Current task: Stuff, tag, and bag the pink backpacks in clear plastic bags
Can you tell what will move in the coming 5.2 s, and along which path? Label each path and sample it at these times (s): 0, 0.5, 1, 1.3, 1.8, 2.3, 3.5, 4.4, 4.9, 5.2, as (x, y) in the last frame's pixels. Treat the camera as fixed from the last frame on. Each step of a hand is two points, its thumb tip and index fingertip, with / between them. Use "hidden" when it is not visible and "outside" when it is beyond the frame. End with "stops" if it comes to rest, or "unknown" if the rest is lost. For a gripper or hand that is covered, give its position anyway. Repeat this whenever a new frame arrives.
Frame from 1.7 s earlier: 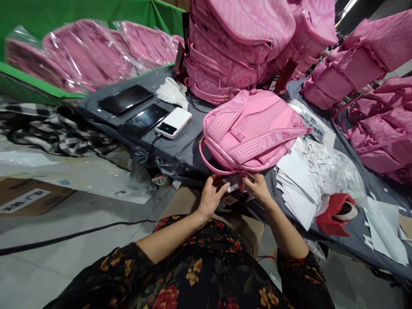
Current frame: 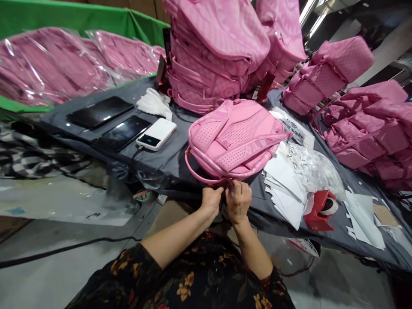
pink backpack: (235, 139) (235, 139) (235, 139) (235, 139) (235, 139) (235, 139) (235, 139) (235, 139) (246, 160) (244, 177)
translucent white paper sleeve: (225, 191) (227, 192) (229, 195) (231, 198) (233, 200) (233, 201) (234, 205) (231, 199) (250, 229) (250, 229)
left hand: (228, 184)/(225, 183) (232, 190)/(231, 186) (232, 185)/(233, 182) (233, 188)/(230, 188) (230, 186)/(227, 188) (229, 186)/(228, 188) (234, 187)/(233, 187) (236, 185)/(232, 188) (199, 148)/(207, 159) unknown
right hand: (232, 185)/(231, 180) (226, 187)/(226, 187) (231, 182)/(230, 187) (244, 186)/(242, 189) (331, 219)/(329, 227) (331, 226)/(332, 233) (237, 186)/(236, 189) (228, 183)/(233, 194) (238, 215)/(237, 216) (260, 237)/(252, 229)

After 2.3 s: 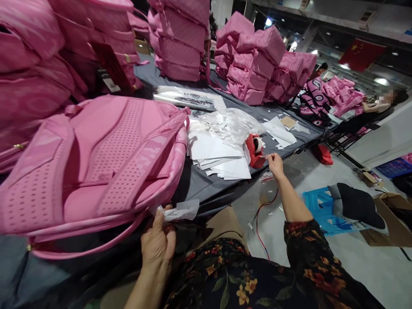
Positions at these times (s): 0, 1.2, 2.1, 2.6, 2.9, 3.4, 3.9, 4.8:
pink backpack: (100, 165) (100, 165) (100, 165) (126, 178) (152, 192) (155, 200) (149, 192) (152, 198)
translucent white paper sleeve: (180, 211) (182, 214) (174, 213) (207, 218) stops
left hand: (160, 206)/(162, 208) (157, 207)/(163, 204) (160, 202)/(164, 205) outside/(22, 245) unknown
right hand: (263, 153)/(266, 157) (165, 200)/(167, 203) (143, 212)/(169, 209) (177, 228)/(187, 223) (218, 215)/(213, 213) (98, 122)/(72, 108) (100, 232)/(103, 231) (193, 103)/(196, 107)

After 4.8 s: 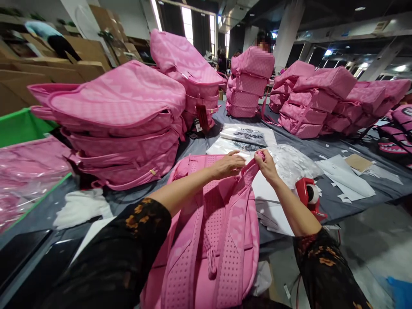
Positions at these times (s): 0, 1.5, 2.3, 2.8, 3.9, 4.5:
pink backpack: (206, 236) (207, 227) (208, 243) (208, 236) (209, 233) (211, 226)
left hand: (239, 167)/(241, 169) (222, 278)/(211, 284) (193, 185)/(191, 176) (197, 176)/(195, 171) (212, 184)/(207, 172) (211, 181)/(204, 172)
right hand: (254, 153)/(255, 154) (215, 152)/(221, 150) (219, 180)/(214, 173) (214, 174)/(214, 169) (224, 170)/(219, 163) (176, 171)/(175, 165)

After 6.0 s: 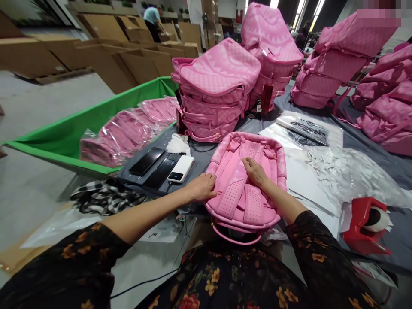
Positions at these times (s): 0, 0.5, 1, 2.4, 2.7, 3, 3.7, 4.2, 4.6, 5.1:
pink backpack: (247, 183) (246, 181) (245, 182) (242, 174) (243, 177) (239, 184) (239, 201) (242, 196) (240, 193) (242, 196)
left hand: (215, 190)/(214, 183) (203, 186)/(205, 182) (233, 196)/(238, 191) (245, 220)/(239, 223) (246, 197)/(252, 194) (249, 194)/(258, 183) (253, 188)/(258, 178) (254, 178)/(257, 162) (253, 178)/(256, 162) (256, 174)/(257, 161)
right hand: (247, 165)/(240, 159) (247, 164)/(241, 158) (247, 163)/(240, 157) (249, 173)/(244, 177) (237, 209)/(237, 207) (234, 221)/(233, 220) (259, 164)/(255, 160) (279, 143)/(279, 143) (283, 142)/(282, 145) (275, 129)/(276, 135)

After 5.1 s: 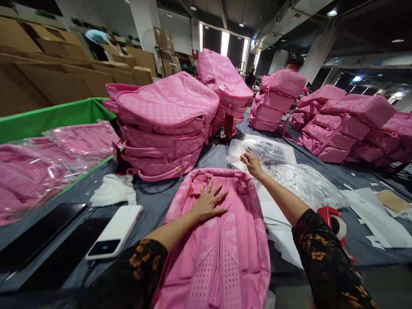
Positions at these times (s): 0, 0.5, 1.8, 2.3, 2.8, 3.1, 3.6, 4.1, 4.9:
pink backpack: (218, 240) (214, 252) (214, 252) (214, 252) (214, 252) (214, 252) (214, 252) (215, 248) (230, 213)
translucent white paper sleeve: (259, 290) (259, 290) (259, 290) hidden hidden hidden hidden hidden (257, 268)
clear plastic bag: (261, 154) (242, 183) (234, 186) (227, 154) (222, 166) (215, 196) (214, 260) (215, 252) (215, 209)
left hand: (230, 210)/(229, 192) (209, 204)/(208, 211) (181, 189)/(176, 191) unknown
right hand: (242, 157)/(244, 162) (242, 179)/(239, 186) (289, 201)/(288, 198) (268, 167)/(267, 168) (250, 189)/(247, 189) (270, 229)/(263, 214) outside/(276, 297) outside (254, 273)/(256, 265)

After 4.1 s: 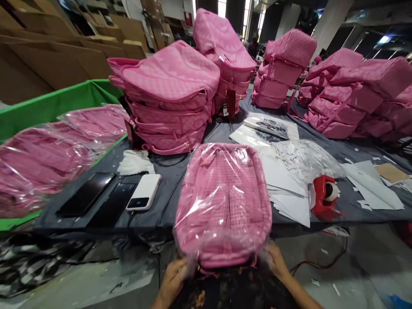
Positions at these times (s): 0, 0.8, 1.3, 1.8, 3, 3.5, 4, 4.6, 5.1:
pink backpack: (223, 204) (236, 175) stops
translucent white paper sleeve: hidden (256, 216) (257, 226) (250, 218) (250, 218) hidden hidden hidden hidden
dark red hang tag with barcode label: hidden (247, 232) (244, 242) (256, 250) (250, 258) hidden hidden hidden hidden
clear plastic bag: (223, 209) (221, 177) (221, 177) (221, 177) (221, 177) (227, 178) (229, 181) (229, 177) (229, 175)
left hand: (196, 254)/(191, 267) (241, 227)/(235, 226) (245, 229)/(240, 226) (250, 237)/(237, 239) (253, 246)/(248, 249) (262, 191)/(264, 186) (277, 191)/(277, 179) (251, 210)/(257, 203) (180, 214)/(174, 215)
right hand: (263, 252)/(256, 255) (255, 221)/(257, 218) (254, 242)/(252, 239) unknown

